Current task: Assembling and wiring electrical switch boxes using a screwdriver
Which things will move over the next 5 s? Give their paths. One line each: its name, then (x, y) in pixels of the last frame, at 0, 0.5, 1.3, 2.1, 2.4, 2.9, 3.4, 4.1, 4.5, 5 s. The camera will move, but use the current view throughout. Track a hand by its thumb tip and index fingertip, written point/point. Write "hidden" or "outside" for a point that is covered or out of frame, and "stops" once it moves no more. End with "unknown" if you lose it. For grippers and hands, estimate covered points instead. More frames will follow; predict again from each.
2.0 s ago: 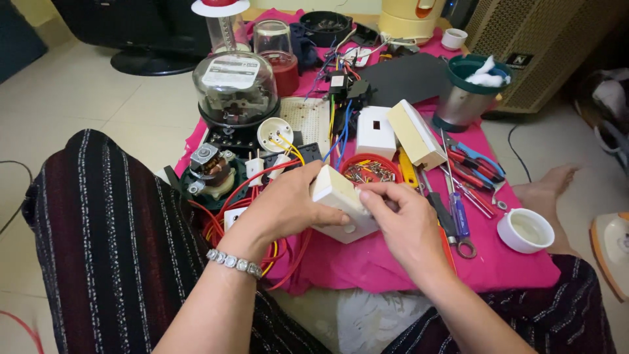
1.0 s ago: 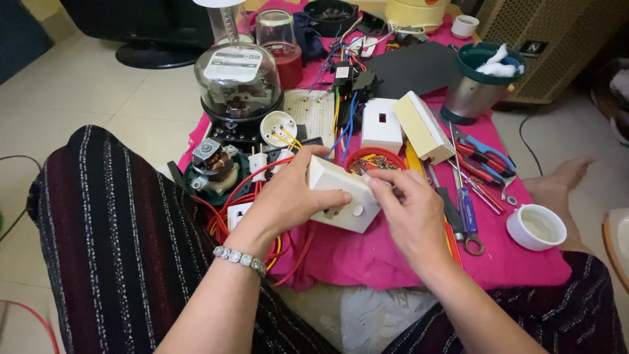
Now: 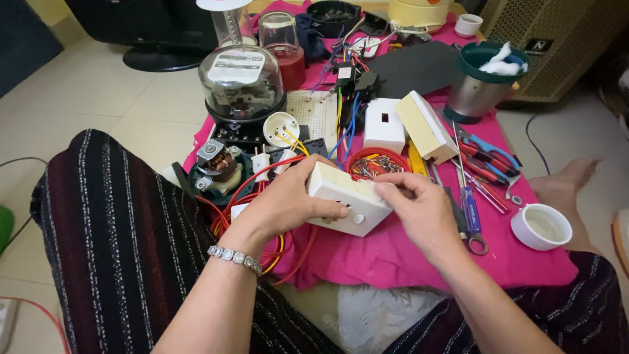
cream switch box with blue wires: (349, 200) (350, 200) (346, 206) (350, 146) (320, 154) (324, 153) (311, 143) (308, 151) (303, 149) (309, 153)
small crumpled white wipe: (368, 184) (375, 186) (381, 195) (413, 164) (371, 183) (381, 183) (358, 160) (338, 175) (334, 180) (348, 167)
left hand: (349, 219)/(338, 178) (350, 222)/(336, 178) (360, 202)/(328, 180) (346, 159)/(291, 87) (291, 133)/(322, 130) (343, 142)/(330, 139) (330, 136)/(320, 136) (316, 139)/(320, 146) (316, 147)/(316, 154) (326, 147)/(328, 153)
right hand: (379, 192)/(378, 183) (378, 189)/(375, 182) (380, 194)/(376, 185) (423, 154)/(417, 141) (375, 168)/(365, 160) (374, 155)/(374, 148) (357, 161)/(360, 146) (347, 172)/(344, 162) (334, 177)/(333, 168) (350, 165)/(348, 161)

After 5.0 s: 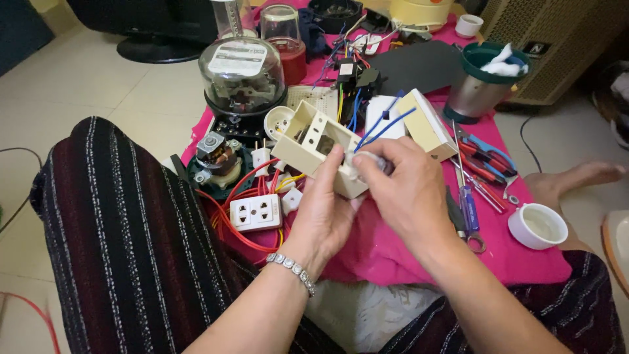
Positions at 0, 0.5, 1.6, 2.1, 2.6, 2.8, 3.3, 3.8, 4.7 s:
small crumpled white wipe: (361, 163) (350, 177) (386, 175) (380, 177) (357, 178) (360, 177) hidden hidden hidden
left hand: (339, 143)/(339, 148) (332, 146)/(335, 153) (337, 146)/(328, 143) (357, 149)/(339, 138) (352, 147)/(335, 140) (354, 149)/(335, 138) (354, 150)/(335, 138) (350, 147)/(335, 139) (343, 146)/(330, 135)
right hand: (363, 161)/(361, 157) (349, 174)/(347, 170) (368, 172)/(363, 164) (366, 175)/(369, 166) (353, 187)/(349, 186) (352, 188)/(352, 183) (347, 189)/(345, 192) (360, 175)/(355, 176) (349, 190)/(341, 194)

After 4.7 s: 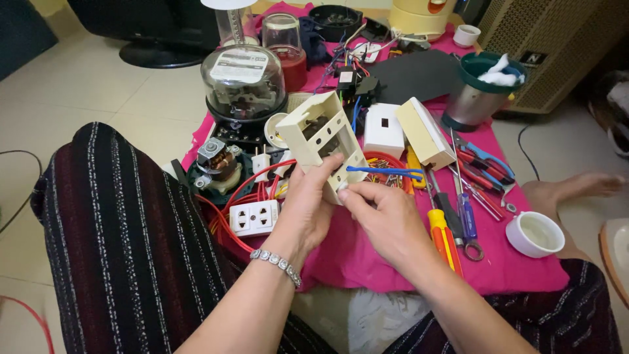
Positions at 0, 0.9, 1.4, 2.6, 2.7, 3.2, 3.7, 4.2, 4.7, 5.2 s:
cream switch box with blue wires: (323, 145) (326, 149) (338, 155) (331, 155) (325, 153) (327, 153) (332, 149) (321, 149) (321, 148) (329, 149)
left hand: (340, 155)/(328, 143) (330, 133)/(331, 143) (333, 138)/(329, 150) (318, 131)/(327, 147) (308, 127)/(322, 146) (319, 128)/(321, 145) (330, 132)/(331, 145) (320, 120)/(322, 140) (322, 119)/(323, 140) (328, 132)/(329, 146)
right hand: (347, 198)/(338, 202) (369, 180)/(365, 169) (361, 190)/(359, 200) (359, 187)/(364, 179) (361, 188)/(363, 184) (356, 210)/(349, 186) (336, 222)/(342, 195) (347, 210)/(347, 186) (344, 195)/(342, 186) (345, 196)/(348, 201)

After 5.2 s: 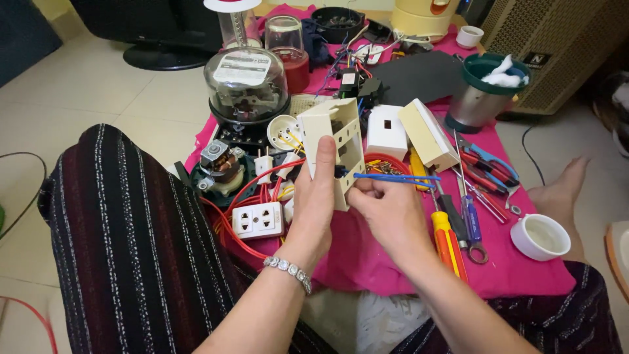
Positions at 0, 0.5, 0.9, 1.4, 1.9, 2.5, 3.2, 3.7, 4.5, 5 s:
cream switch box with blue wires: (333, 151) (331, 153) (333, 155) (342, 156) (353, 154) (342, 152) (339, 151) stops
left hand: (332, 134)/(332, 148) (332, 132)/(330, 147) (331, 134)/(332, 151) (329, 148)/(347, 157) (338, 149)/(355, 160) (333, 142)/(341, 172) (329, 143)/(338, 163) (327, 147)/(333, 164) (315, 150)/(334, 182) (313, 149)/(331, 184)
right hand: (348, 199)/(352, 203) (350, 196)/(345, 198) (346, 200)/(343, 217) (352, 204)/(352, 221) (358, 201)/(351, 214) (345, 199)/(340, 208) (345, 201)/(339, 207) (345, 206)/(336, 213) (345, 201)/(338, 206) (345, 198)/(335, 199)

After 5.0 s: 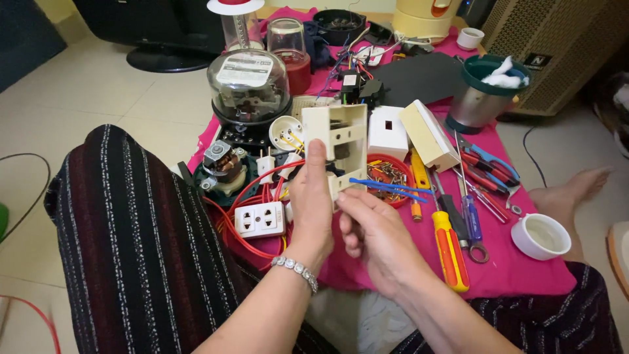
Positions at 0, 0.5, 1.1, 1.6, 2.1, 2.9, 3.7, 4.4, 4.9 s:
cream switch box with blue wires: (336, 153) (339, 156) (342, 154) (335, 154) (333, 152) (342, 154) (321, 152) (330, 153) (333, 151)
left hand: (313, 148)/(331, 184) (315, 147)/(341, 182) (332, 143)/(346, 174) (313, 148)/(335, 176) (312, 145)/(329, 173) (327, 149)/(338, 168) (308, 134)/(325, 154) (315, 143)/(329, 163) (322, 138)/(329, 158)
right hand: (346, 197)/(336, 198) (344, 198)/(340, 211) (343, 203)/(335, 211) (346, 196)/(342, 209) (342, 198)/(331, 207) (344, 200)/(342, 217) (334, 210)/(329, 191) (332, 204)/(328, 202) (335, 206)/(329, 198)

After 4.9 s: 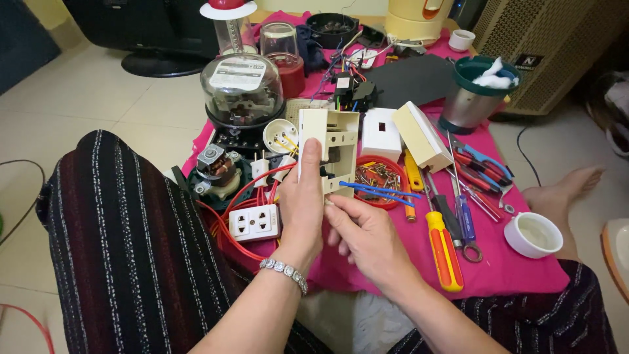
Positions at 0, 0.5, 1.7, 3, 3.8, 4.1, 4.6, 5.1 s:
small crumpled white wipe: hidden hidden (340, 200) hidden (338, 216) (340, 206) (342, 209) (350, 207)
left hand: (317, 142)/(324, 161) (312, 148)/(330, 173) (322, 143)/(331, 165) (332, 144)/(335, 160) (325, 153)/(334, 169) (332, 147)/(333, 163) (326, 145)/(329, 160) (321, 139)/(326, 159)
right hand: (331, 210)/(326, 202) (330, 207)/(320, 218) (331, 200)/(322, 213) (351, 202)/(356, 197) (339, 228)/(334, 217) (345, 223)/(336, 214) (340, 228)/(334, 204) (344, 217)/(344, 198)

